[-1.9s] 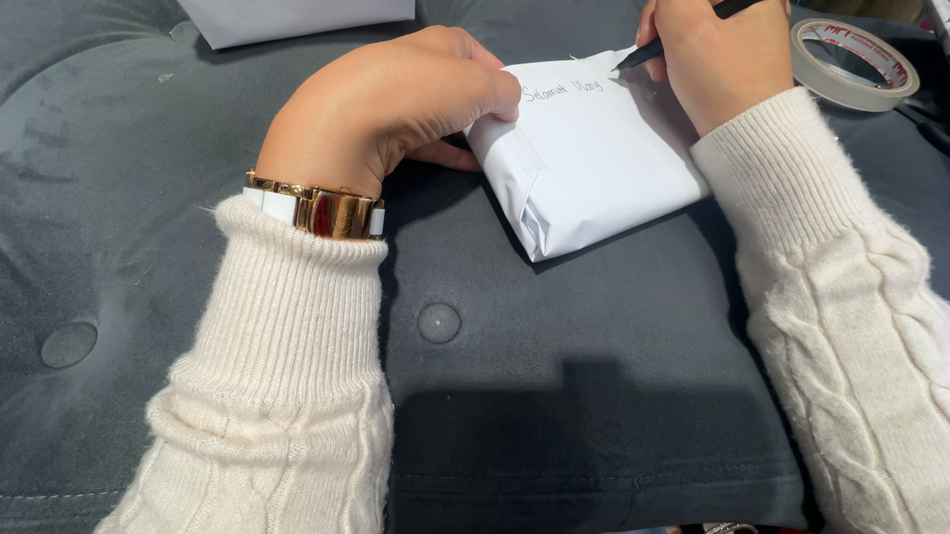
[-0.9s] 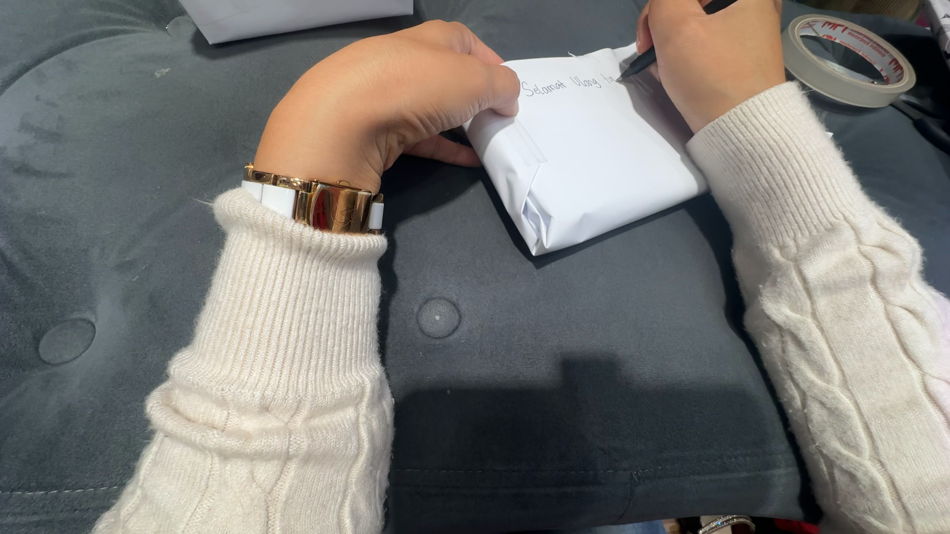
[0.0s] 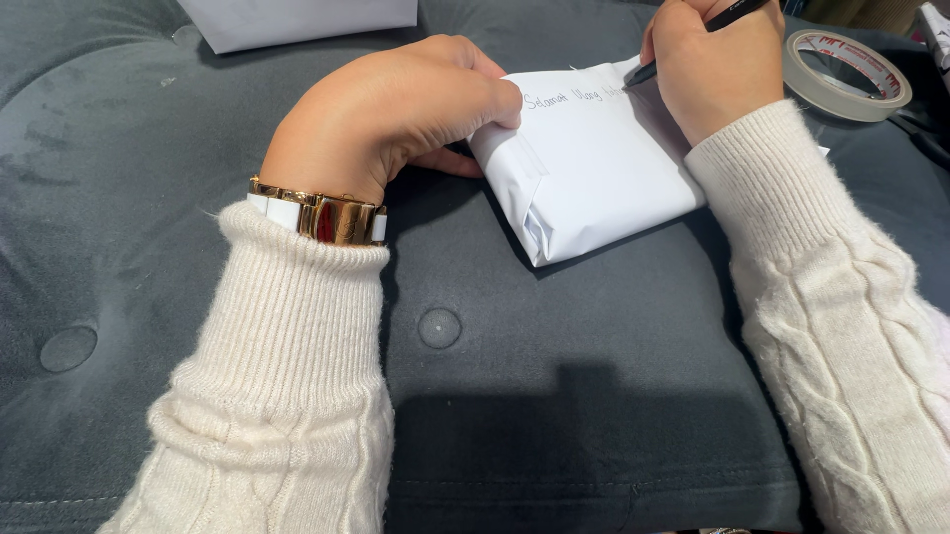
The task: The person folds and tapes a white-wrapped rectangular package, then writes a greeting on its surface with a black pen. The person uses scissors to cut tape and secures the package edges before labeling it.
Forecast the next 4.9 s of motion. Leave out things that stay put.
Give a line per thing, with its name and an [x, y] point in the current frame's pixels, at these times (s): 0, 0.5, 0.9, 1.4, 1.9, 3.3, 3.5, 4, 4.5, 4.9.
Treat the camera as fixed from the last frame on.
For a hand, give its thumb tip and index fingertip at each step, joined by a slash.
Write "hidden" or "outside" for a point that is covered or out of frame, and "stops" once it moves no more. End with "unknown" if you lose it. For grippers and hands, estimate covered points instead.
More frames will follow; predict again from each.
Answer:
flat white wrapped package with pleated fan: [603, 163] [600, 162] [619, 126] [598, 89] [591, 89] [659, 294] [649, 325] [661, 353] [633, 335] [608, 334]
black pen: [727, 16] [722, 15] [747, 15] [783, 15] [828, 15] outside [922, 339] outside outside [937, 391]
left hand: [503, 115]/[500, 85] [505, 112]/[499, 79] [514, 84]/[515, 59] [499, 28]/[480, 4] [508, 50]/[496, 5] [546, 237]/[538, 152] [552, 278]/[542, 180] [560, 320]/[551, 174] [550, 305]/[533, 140] [551, 302]/[536, 140]
right hand: [676, 25]/[650, 64] [679, 22]/[650, 66] outside/[699, 33] outside outside [799, 187]/[757, 175] [763, 220]/[731, 205] [782, 241]/[753, 238] [738, 267]/[697, 289] [705, 277]/[652, 312]

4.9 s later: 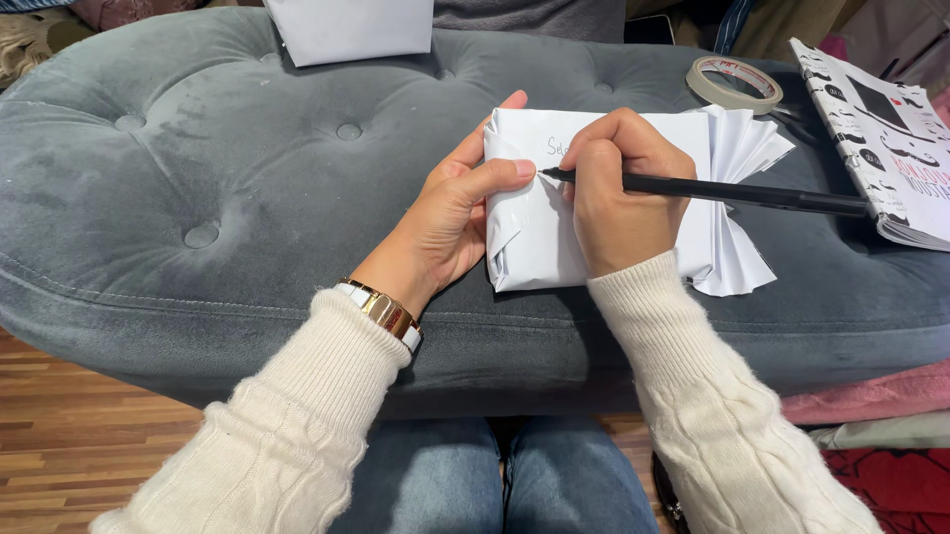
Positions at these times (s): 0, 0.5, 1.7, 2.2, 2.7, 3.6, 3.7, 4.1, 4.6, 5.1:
flat white wrapped package with pleated fan: [561, 208] [557, 211] [560, 213] [562, 212] [565, 210] [584, 206] stops
black pen: [704, 190] [704, 184] [712, 188] [718, 192] [728, 187] [750, 203] [741, 200] [740, 202] [743, 205] [749, 206]
right hand: [599, 150]/[573, 169] [594, 152]/[567, 176] [607, 156]/[578, 180] [613, 158]/[584, 181] [618, 158]/[589, 181] [647, 160]/[617, 179] [639, 162]/[609, 179] [635, 163]/[606, 182] [643, 165]/[609, 182] [651, 164]/[618, 183]

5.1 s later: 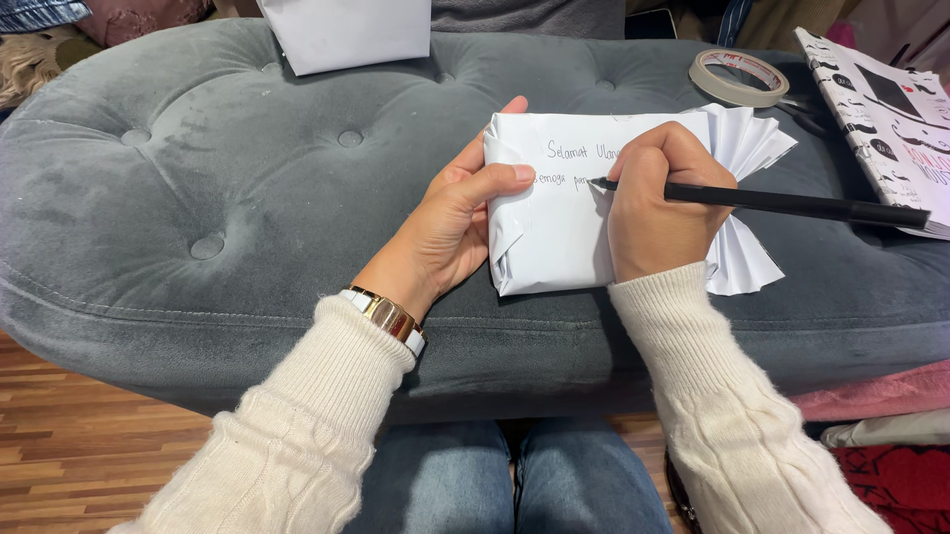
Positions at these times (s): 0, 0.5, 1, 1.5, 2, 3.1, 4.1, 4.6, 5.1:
black pen: [757, 200] [762, 198] [769, 202] [765, 205] [771, 204] [774, 208] [779, 209] [783, 209] [786, 206]
right hand: [656, 160]/[622, 180] [657, 155]/[623, 175] [663, 157]/[631, 171] [665, 157]/[632, 173] [672, 162]/[636, 176] [689, 161]/[651, 181] [693, 164]/[660, 178] [697, 165]/[662, 179] [714, 147]/[676, 159]

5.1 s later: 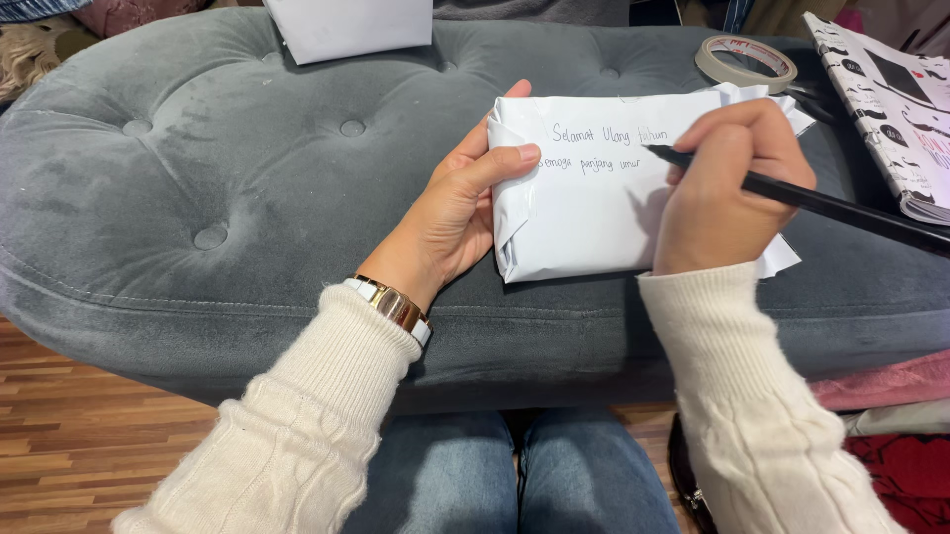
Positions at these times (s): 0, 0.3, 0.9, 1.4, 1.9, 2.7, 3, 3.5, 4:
flat white wrapped package with pleated fan: [609, 190] [567, 201] [561, 205] [563, 203] [566, 205] [574, 202] [573, 199] [574, 201] [587, 198]
black pen: [802, 197] [730, 221] [717, 197] [720, 200] [726, 203] [743, 206] [742, 203] [743, 201] [756, 206]
right hand: [727, 138]/[687, 150] [616, 158]/[586, 176] [603, 159]/[575, 178] [608, 158]/[580, 177] [616, 162]/[587, 183] [627, 159]/[599, 179] [628, 158]/[598, 177] [631, 157]/[601, 180] [646, 161]/[615, 178]

